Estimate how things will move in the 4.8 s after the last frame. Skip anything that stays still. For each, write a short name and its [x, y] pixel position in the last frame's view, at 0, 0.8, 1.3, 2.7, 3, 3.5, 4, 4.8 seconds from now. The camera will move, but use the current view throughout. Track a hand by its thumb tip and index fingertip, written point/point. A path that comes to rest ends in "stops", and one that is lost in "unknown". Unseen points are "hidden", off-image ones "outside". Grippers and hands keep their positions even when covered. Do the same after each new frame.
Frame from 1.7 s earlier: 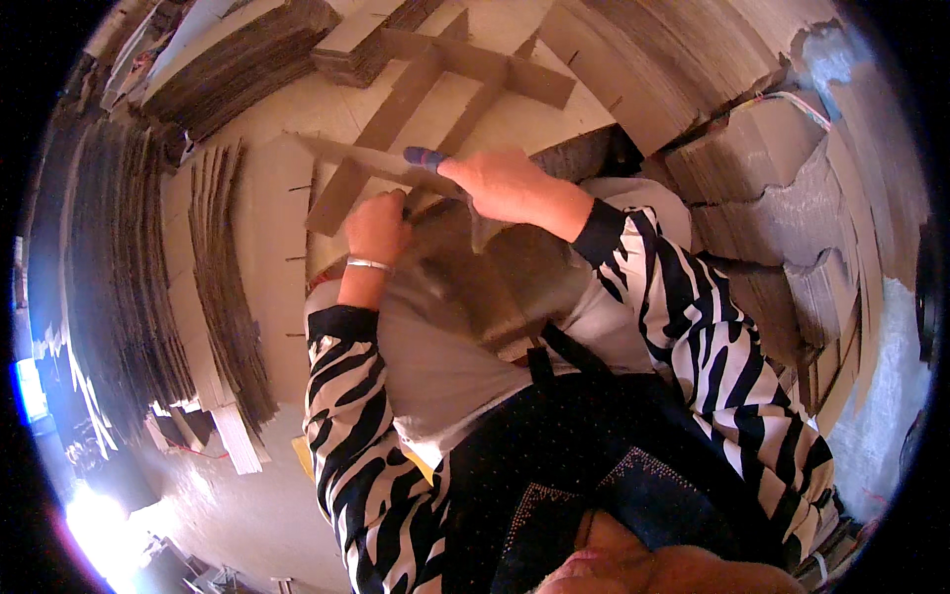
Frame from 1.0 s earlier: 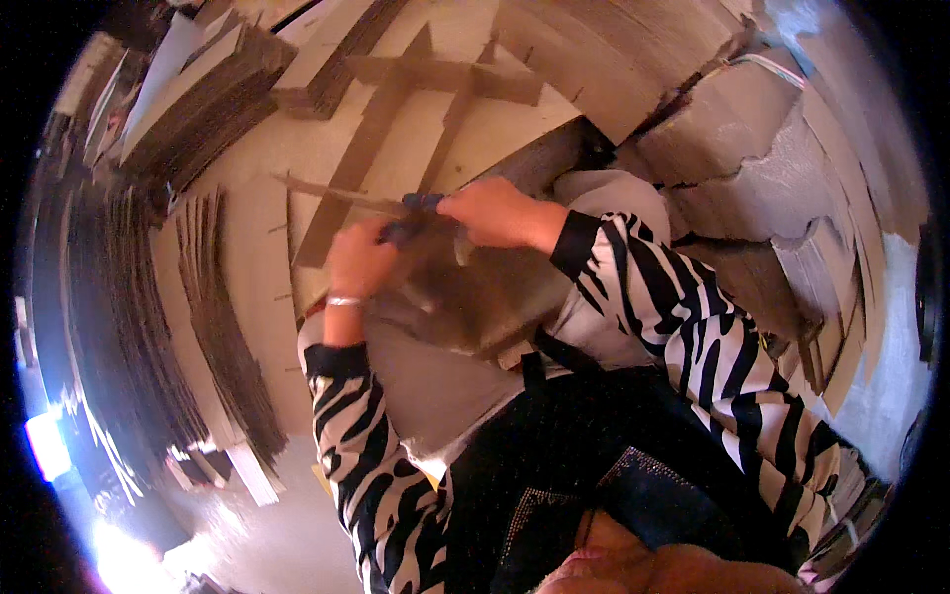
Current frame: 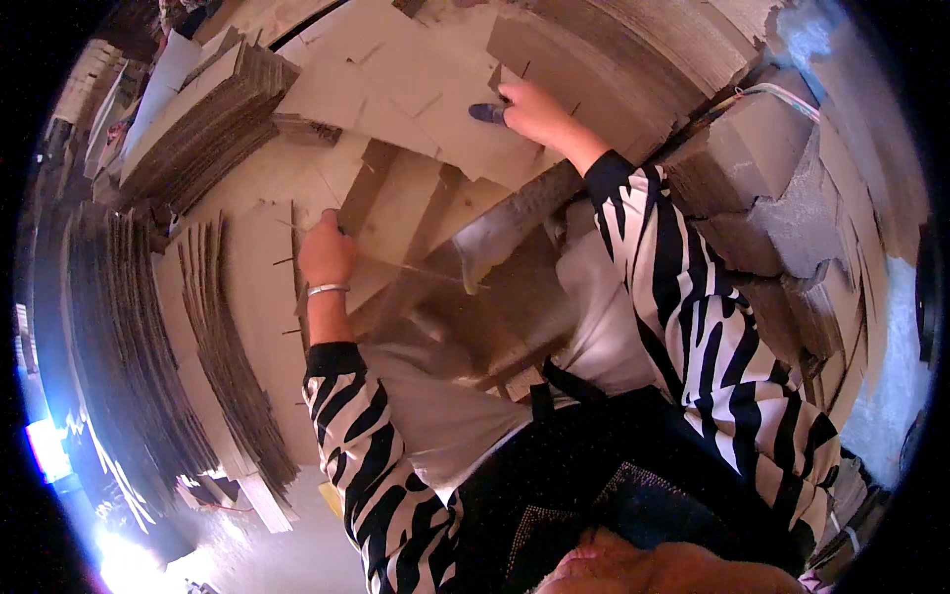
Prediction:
cardboard divider grid: [398, 200] [393, 216] [395, 212] [438, 187] [429, 201] [166, 389] [188, 381] [188, 381]
short slotted cardboard strip: [393, 122] [390, 149] [397, 151] hidden hidden hidden hidden hidden
short slotted cardboard strip: [438, 77] [423, 105] [434, 107] [464, 88] [492, 64] [453, 112] [409, 157] [320, 215]
long slotted cardboard strip: [270, 327] [270, 327] [270, 327] [270, 327] [270, 327] [270, 327] [275, 341] [312, 293]
left hand: [338, 233]/[334, 223] [335, 231]/[331, 216] [333, 229]/[328, 218] [426, 231]/[397, 216] [418, 214]/[398, 174] [202, 426]/[182, 398] [293, 318]/[272, 307] [300, 284]/[296, 276]
right hand: [498, 115]/[498, 108] [483, 151]/[469, 128] [494, 168]/[486, 153] [493, 126]/[499, 113] [519, 78]/[528, 63] [482, 119]/[477, 94] [480, 181]/[464, 166] [424, 230]/[411, 224]

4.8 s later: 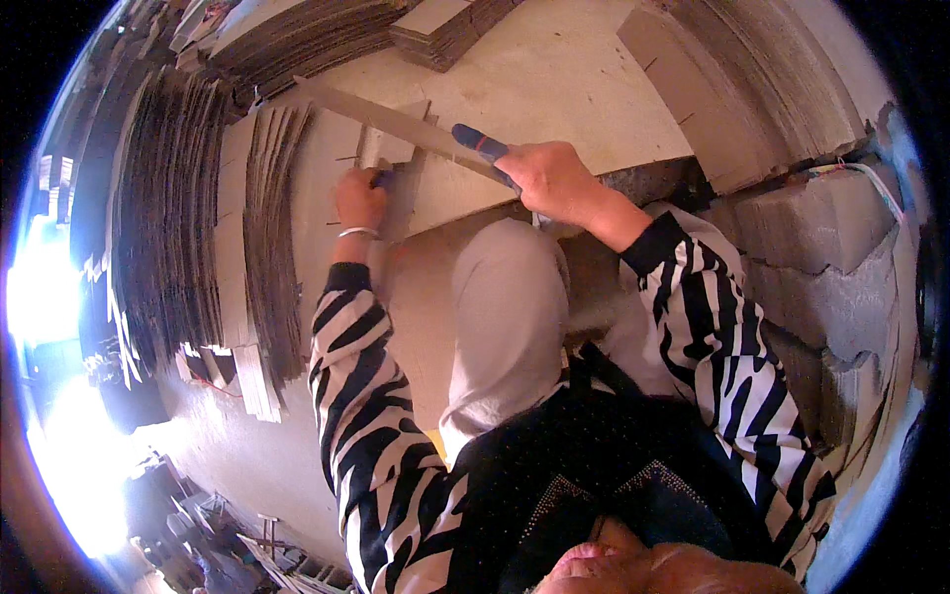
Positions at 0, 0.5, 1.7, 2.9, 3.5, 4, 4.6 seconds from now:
short slotted cardboard strip: [416, 131] [459, 122] [502, 129] [546, 89] [542, 105] [542, 105] hidden
long slotted cardboard strip: [383, 200] [416, 194] [522, 175] [528, 179] [508, 160] [508, 160] [481, 179]
long slotted cardboard strip: [324, 208] [324, 208] [408, 194] [472, 166] [454, 156] [471, 138] [440, 146]
long slotted cardboard strip: hidden hidden hidden [424, 194] [374, 219] stops
short slotted cardboard strip: hidden hidden hidden hidden [659, 91] [613, 37] [504, 103]
left hand: [372, 190]/[371, 181] [411, 170]/[416, 170] [472, 160]/[463, 149] [413, 204]/[413, 177] [353, 255]/[360, 229] [408, 176]/[406, 169] [394, 193]/[390, 180]
right hand: [516, 175]/[505, 165] [521, 169]/[511, 160] [559, 157]/[544, 143] [599, 123]/[583, 104] [700, 158]/[709, 116] [699, 87]/[709, 65] [585, 132]/[588, 97]

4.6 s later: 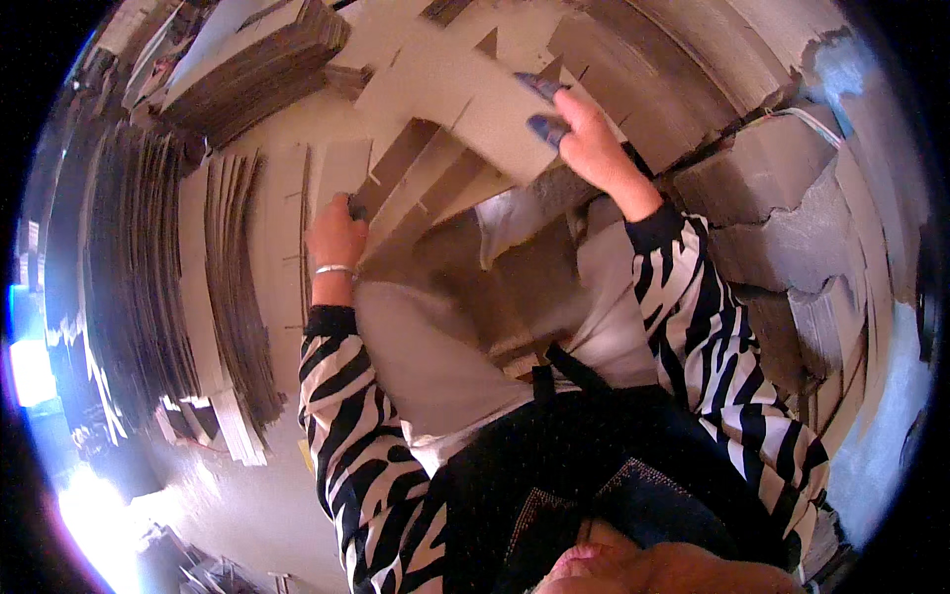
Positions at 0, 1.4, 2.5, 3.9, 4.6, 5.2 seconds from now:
long slotted cardboard strip: [438, 193] [439, 181] [457, 190] [483, 168] [473, 171] [476, 179]
long slotted cardboard strip: [393, 166] [365, 168] [400, 152] [420, 129] [412, 131] [409, 138]
short slotted cardboard strip: [453, 111] [391, 174] [417, 171] [438, 198] stops
short slotted cardboard strip: [468, 77] [478, 97] [478, 97] [472, 70] [476, 69] [480, 100]
left hand: [353, 220]/[347, 208] [396, 227]/[399, 219] [365, 188]/[364, 183] [399, 163]/[395, 139] [391, 167]/[386, 152] [388, 166]/[379, 157]
right hand: [536, 125]/[534, 91] [479, 209]/[456, 192] [515, 218]/[506, 209] [541, 114]/[539, 94] [527, 106]/[533, 84] [559, 128]/[542, 112]

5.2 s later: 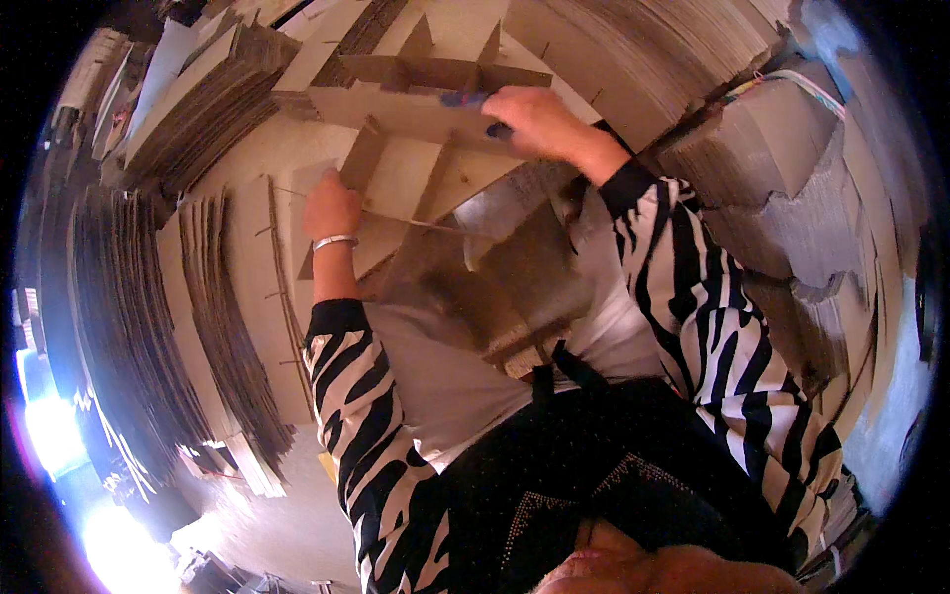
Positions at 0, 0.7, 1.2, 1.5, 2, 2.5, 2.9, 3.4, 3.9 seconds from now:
long slotted cardboard strip: [309, 283] [309, 283] [309, 283] [309, 283] [309, 283] [309, 283] [309, 283] [328, 264] [339, 233]
short slotted cardboard strip: [416, 116] [409, 123] [418, 137] [426, 138] hidden hidden hidden hidden hidden
cardboard divider grid: hidden hidden hidden hidden [398, 186] [196, 349] [182, 345] stops
short slotted cardboard strip: hidden hidden hidden hidden hidden [575, 62] [575, 61] [445, 84] [360, 123]
left hand: [344, 193]/[335, 186] [343, 194]/[336, 186] [344, 192]/[339, 183] [306, 204]/[297, 192] [377, 188]/[368, 144] [218, 387]/[196, 362] [225, 373]/[205, 351] [354, 267]/[327, 249] [346, 236]/[339, 219]
right hand: [511, 124]/[490, 111] [502, 150]/[481, 140] [502, 157]/[486, 150] [531, 89]/[525, 81] [486, 99]/[468, 96] [516, 92]/[509, 80] [638, 96]/[635, 67] [520, 105]/[521, 85] [480, 151]/[455, 139]

